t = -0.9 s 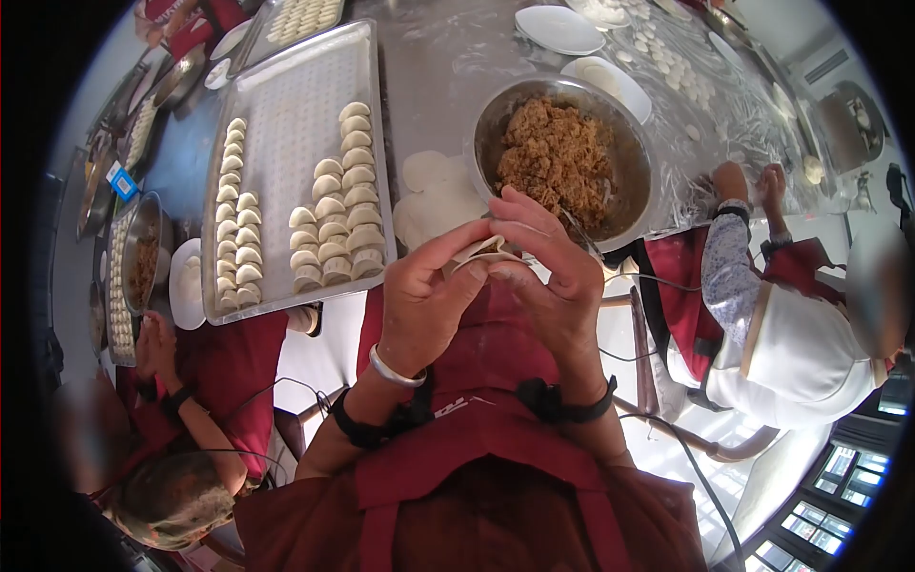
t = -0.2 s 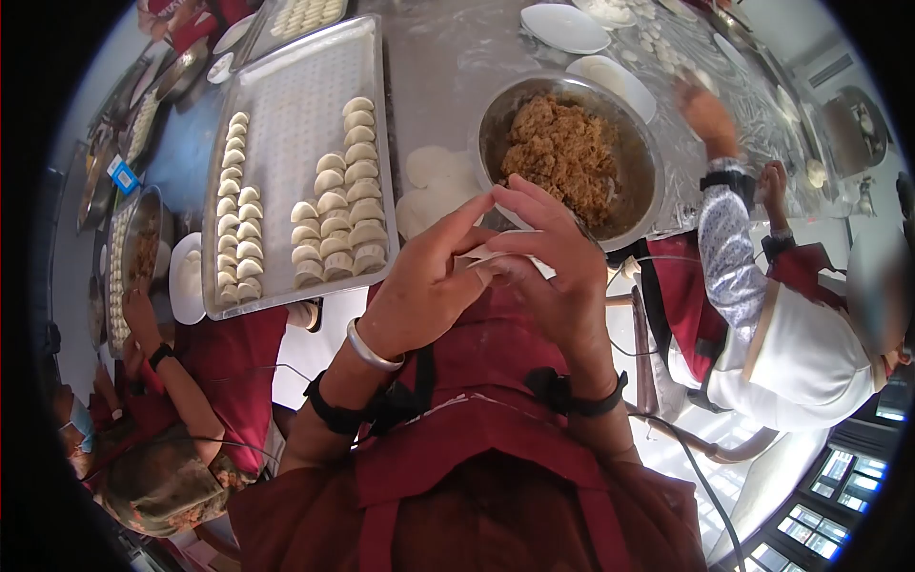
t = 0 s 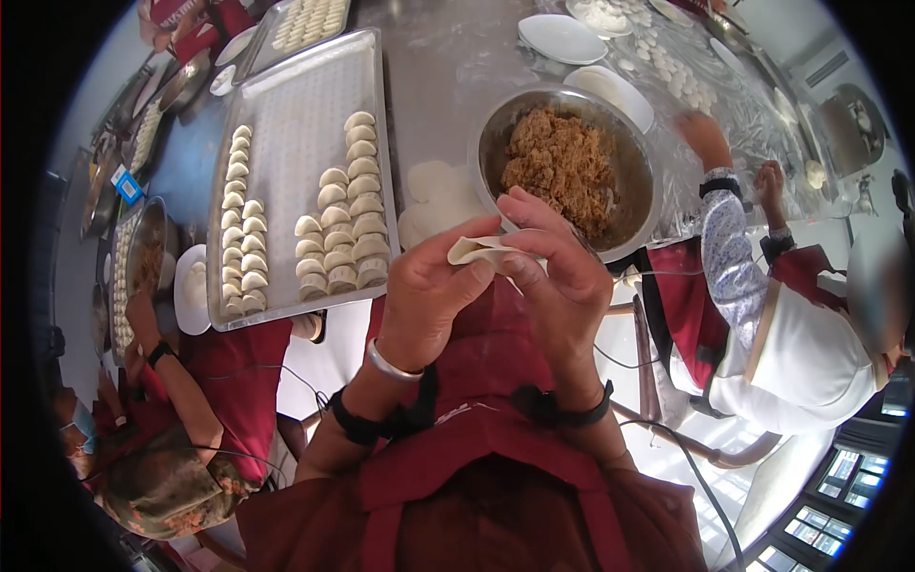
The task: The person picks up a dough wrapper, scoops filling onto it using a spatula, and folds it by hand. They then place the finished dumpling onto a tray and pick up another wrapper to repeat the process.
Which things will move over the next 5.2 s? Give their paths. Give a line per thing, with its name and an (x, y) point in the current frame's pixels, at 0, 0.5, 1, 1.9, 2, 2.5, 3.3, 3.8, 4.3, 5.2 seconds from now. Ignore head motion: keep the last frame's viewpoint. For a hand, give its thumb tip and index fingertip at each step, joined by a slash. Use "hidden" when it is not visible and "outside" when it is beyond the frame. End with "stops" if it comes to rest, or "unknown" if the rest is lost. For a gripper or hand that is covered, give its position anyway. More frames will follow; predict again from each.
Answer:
white dough dumpling: (486, 253) (487, 255) (486, 254) (497, 273) (497, 272) (499, 290) (483, 274) (483, 266) (493, 264) (485, 280)
left hand: (484, 263)/(485, 219) (494, 270)/(494, 217) (482, 263)/(480, 212) (483, 275)/(477, 221) (483, 279)/(481, 227) (491, 298)/(490, 224) (491, 294)/(486, 243) (440, 261)/(481, 221) (461, 269)/(490, 219) (440, 253)/(499, 238)
right hand: (502, 260)/(502, 239) (497, 260)/(500, 240) (491, 261)/(493, 238) (492, 271)/(490, 250) (491, 269)/(491, 251) (479, 303)/(476, 267) (472, 285)/(474, 250) (481, 273)/(481, 228) (495, 271)/(506, 238) (488, 284)/(487, 261)

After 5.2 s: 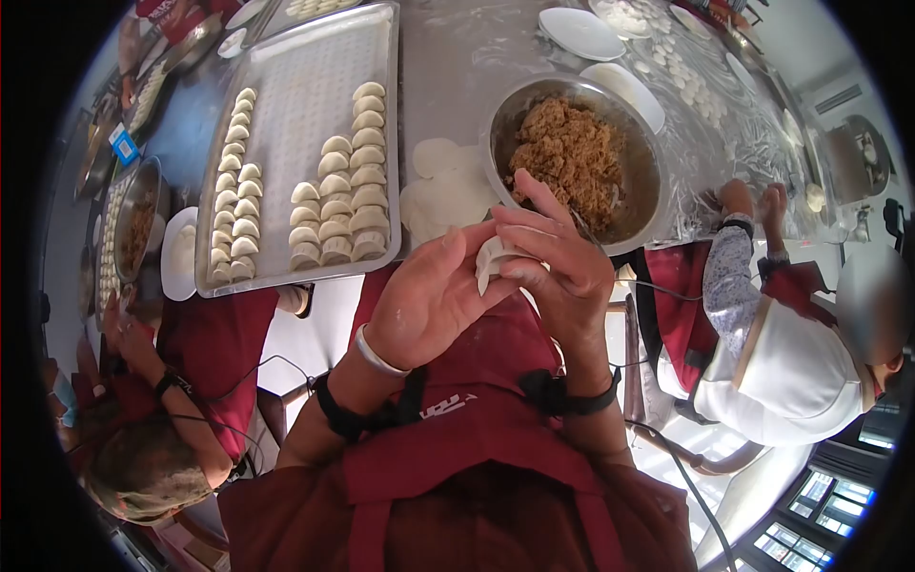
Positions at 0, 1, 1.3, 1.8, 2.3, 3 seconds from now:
white dough dumpling: (496, 260) (497, 262) (498, 271) (482, 270) (467, 269) (359, 200)
left hand: (452, 227)/(513, 218) (459, 237)/(512, 229) (462, 236)/(519, 247) (466, 236)/(523, 246) (442, 231)/(491, 222) (362, 202)/(374, 183)
right hand: (499, 264)/(500, 241) (497, 259)/(495, 244) (490, 268)/(489, 253) (479, 281)/(476, 258) (472, 267)/(469, 237) (497, 259)/(494, 231)

